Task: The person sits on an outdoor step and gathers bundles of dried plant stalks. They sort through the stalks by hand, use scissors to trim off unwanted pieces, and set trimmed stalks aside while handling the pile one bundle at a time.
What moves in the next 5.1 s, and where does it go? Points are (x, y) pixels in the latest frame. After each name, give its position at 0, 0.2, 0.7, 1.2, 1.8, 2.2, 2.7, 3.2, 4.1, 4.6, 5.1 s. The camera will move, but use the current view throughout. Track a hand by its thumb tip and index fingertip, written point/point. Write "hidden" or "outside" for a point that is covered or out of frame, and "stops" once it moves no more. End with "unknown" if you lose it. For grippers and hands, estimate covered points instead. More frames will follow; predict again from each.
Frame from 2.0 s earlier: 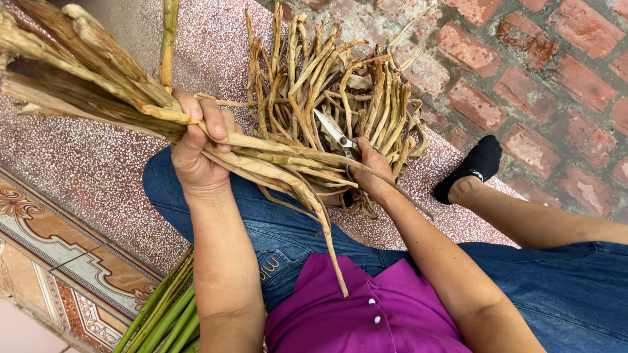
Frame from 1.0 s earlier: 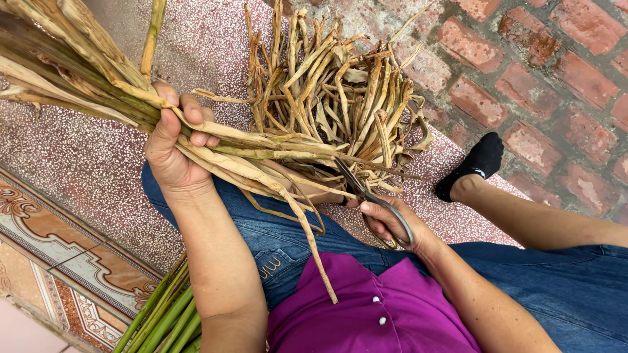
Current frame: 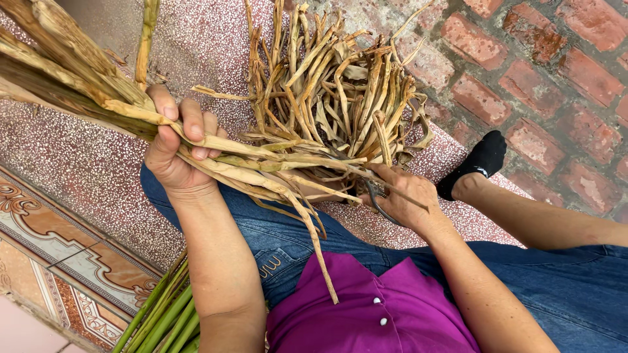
bundle of dried stalks: (169, 129) (172, 132) (178, 119) (191, 107) (204, 102) (297, 104) (340, 123) (243, 84) (255, 77) (264, 74) (155, 62)
metal scissors: (365, 176) (358, 171) (356, 174) (355, 165) (443, 116) (506, 95) (470, 51) (504, 124) (499, 95) (366, 143) (389, 141)
left hand: (160, 132)/(170, 123) (169, 138)/(178, 126) (179, 121)/(187, 113) (196, 105)/(201, 93) (216, 96)/(227, 80) (308, 112)/(330, 103) (363, 140)/(378, 141) (250, 76)/(261, 64) (287, 65)/(289, 38) (281, 59)/(286, 54) (141, 18)/(170, 31)
right hand: (360, 201)/(373, 165) (349, 196)/(365, 161) (351, 190)/(361, 162) (346, 180)/(362, 156) (420, 122)/(426, 113) (460, 103)/(482, 83) (447, 61)/(477, 30) (493, 105)/(508, 92) (470, 111)/(490, 97) (371, 151)/(370, 122) (376, 150)/(381, 125)

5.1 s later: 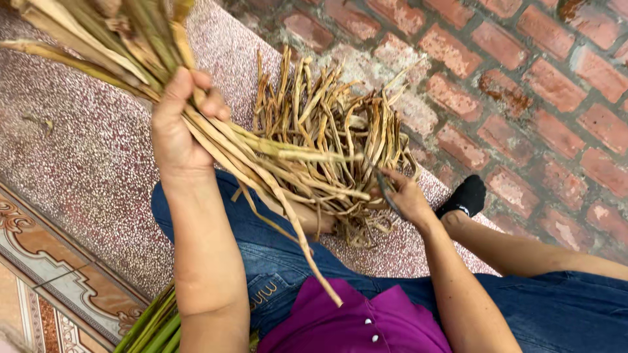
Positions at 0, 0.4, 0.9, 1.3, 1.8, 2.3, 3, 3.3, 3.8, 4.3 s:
bundle of dried stalks: (182, 103) (140, 117) (158, 118) (172, 128) (167, 125) (146, 125) (122, 141) (84, 156) (49, 201) (72, 164)
metal scissors: (381, 181) (362, 186) (374, 163) (425, 150) (388, 181) (422, 169) (410, 178) (447, 162) (454, 163) (480, 164)
pile of dried leaves and stalks: (332, 132) (332, 132) (332, 132) (336, 127) (349, 137) stops
left hand: (177, 68)/(198, 78) (113, 85)/(125, 74) (140, 101)/(150, 80) (184, 118)/(178, 83) (170, 117)/(168, 98) (131, 106)/(120, 89) (87, 112)/(91, 99) (18, 126)/(33, 123) outside (32, 110)/(51, 117)
right hand: (369, 189)/(374, 166) (346, 202)/(353, 179) (356, 176)/(363, 155) (406, 175)/(407, 150) (381, 198)/(381, 175) (403, 181)/(405, 164) (393, 179)/(397, 161) (428, 170)/(432, 165) (456, 165)/(439, 164) (477, 155)/(464, 161)

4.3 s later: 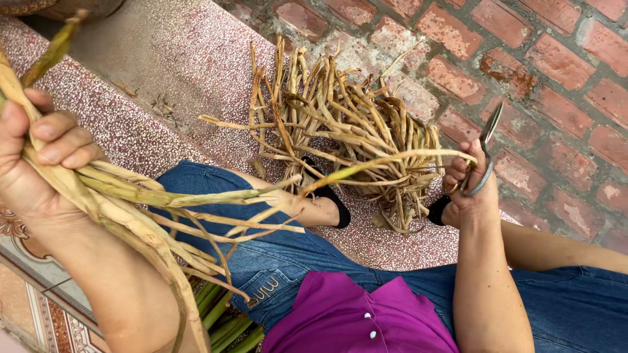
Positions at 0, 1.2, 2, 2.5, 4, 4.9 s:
bundle of dried stalks: (64, 167) (259, 141) (253, 144) (212, 139) (248, 126) (301, 125)
metal scissors: (482, 147) (377, 184) (413, 171) (396, 246) (357, 193) (373, 182)
left hand: (19, 114)/(38, 121) (264, 124)/(268, 111) (270, 136)/(270, 116) (214, 125)/(206, 104) (269, 111)/(264, 105) (322, 107)/(320, 97)
right hand: (479, 137)/(465, 145) (368, 199)/(369, 194) (398, 177)/(400, 167) (396, 255)/(380, 245) (357, 198)/(358, 181) (365, 193)/(370, 174)

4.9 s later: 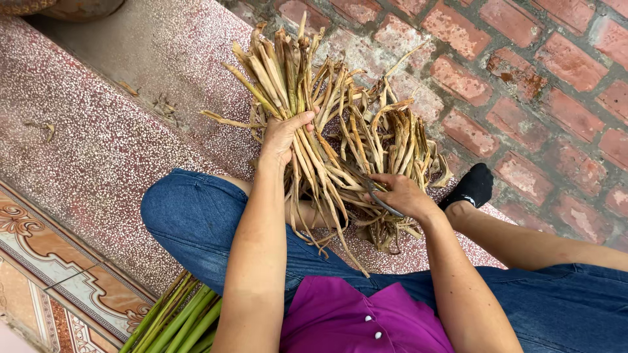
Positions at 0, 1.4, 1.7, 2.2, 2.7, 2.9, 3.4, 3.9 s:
bundle of dried stalks: (294, 127) (240, 147) (205, 137) (211, 148) (202, 157) (202, 152) (199, 159) (140, 165)
metal scissors: (371, 186) (364, 203) (371, 216) (366, 207) (348, 203) (350, 208) (346, 200) (355, 209)
left hand: (317, 109)/(315, 99) (256, 143)/(260, 128) (220, 135)/(219, 120) (226, 148)/(227, 132) (223, 172)/(223, 157) (220, 165)/(220, 149) (210, 168)/(212, 154) (110, 155)/(107, 153)
right hand: (362, 198)/(368, 177) (362, 226)/(370, 193) (378, 239)/(380, 209) (367, 231)/(374, 197) (343, 231)/(358, 195) (350, 232)/(357, 201) (342, 229)/(356, 194) (350, 234)/(363, 205)

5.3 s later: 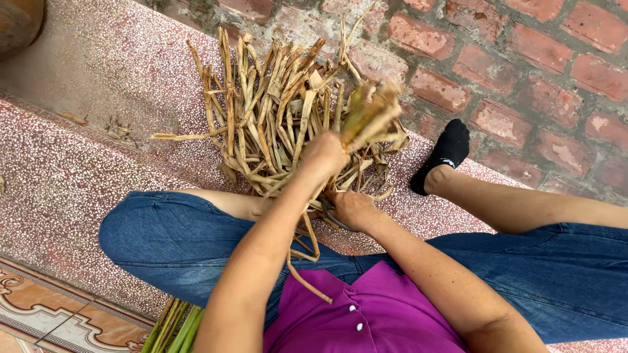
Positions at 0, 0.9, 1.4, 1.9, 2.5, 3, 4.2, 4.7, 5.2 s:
bundle of dried stalks: (343, 142) (114, 104) (115, 124) (112, 114) (99, 90) (202, 89) (200, 110) (271, 137) (96, 159)
metal scissors: (329, 204) (392, 153) (359, 179) stops
pile of dried leaves and stalks: (289, 118) (268, 100) stops
single pale dried stalk: (345, 47) (345, 47) (345, 47) (345, 47) (367, 23) (287, 38) (299, 95) (340, 0) (331, 43)
left hand: (350, 155)/(347, 155) (140, 102)/(134, 85) (141, 117)/(136, 111) (143, 105)/(141, 96) (127, 81)/(125, 72) (225, 70)/(226, 55) (214, 88)/(221, 73) (302, 139)/(312, 109) (88, 130)/(80, 113)
right hand: (329, 212)/(332, 199) (381, 166)/(389, 150) (358, 198)/(362, 180) (356, 93)/(361, 85) (370, 60)/(375, 53) (351, 84)/(343, 66) (365, 121)/(359, 111) (316, 131)/(317, 116) (394, 76)/(394, 71)

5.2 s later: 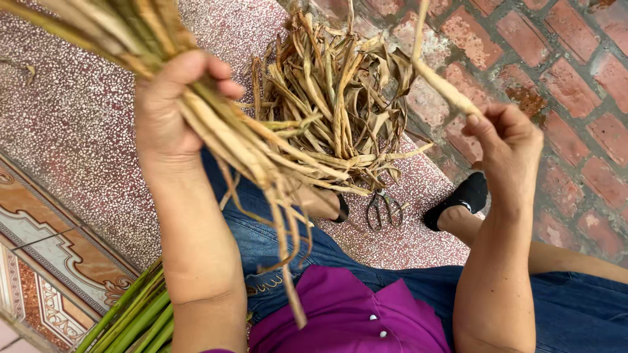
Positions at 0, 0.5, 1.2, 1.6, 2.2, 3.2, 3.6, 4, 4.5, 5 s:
bundle of dried stalks: (186, 88) (189, 107) (343, 127) (357, 138) (358, 141) (326, 124) (321, 126) (325, 130) (326, 130) (332, 135)
metal scissors: (381, 201) (381, 201) (381, 201) (381, 201) (384, 202) (384, 198) (400, 190) (391, 184) (391, 185) (387, 188)
single pale dried stalk: (422, 67) (325, 156) hidden hidden hidden hidden hidden hidden hidden hidden
left hand: (194, 58)/(192, 40) (197, 80)/(211, 67) (364, 135)/(362, 130) (376, 144)/(372, 140) (381, 150)/(377, 147) (346, 124)/(347, 119) (341, 127)/(343, 120) (346, 131)/(348, 120) (347, 132)/(347, 122) (354, 139)/(355, 123)
right hand: (470, 116)/(470, 112) (338, 169)/(333, 163) (375, 209)/(390, 197) (372, 211)/(399, 189) (384, 197)/(392, 181) (391, 213)/(391, 193) (399, 212)/(408, 186) (394, 207)/(399, 182) (389, 207)/(397, 184) (379, 212)/(392, 187)

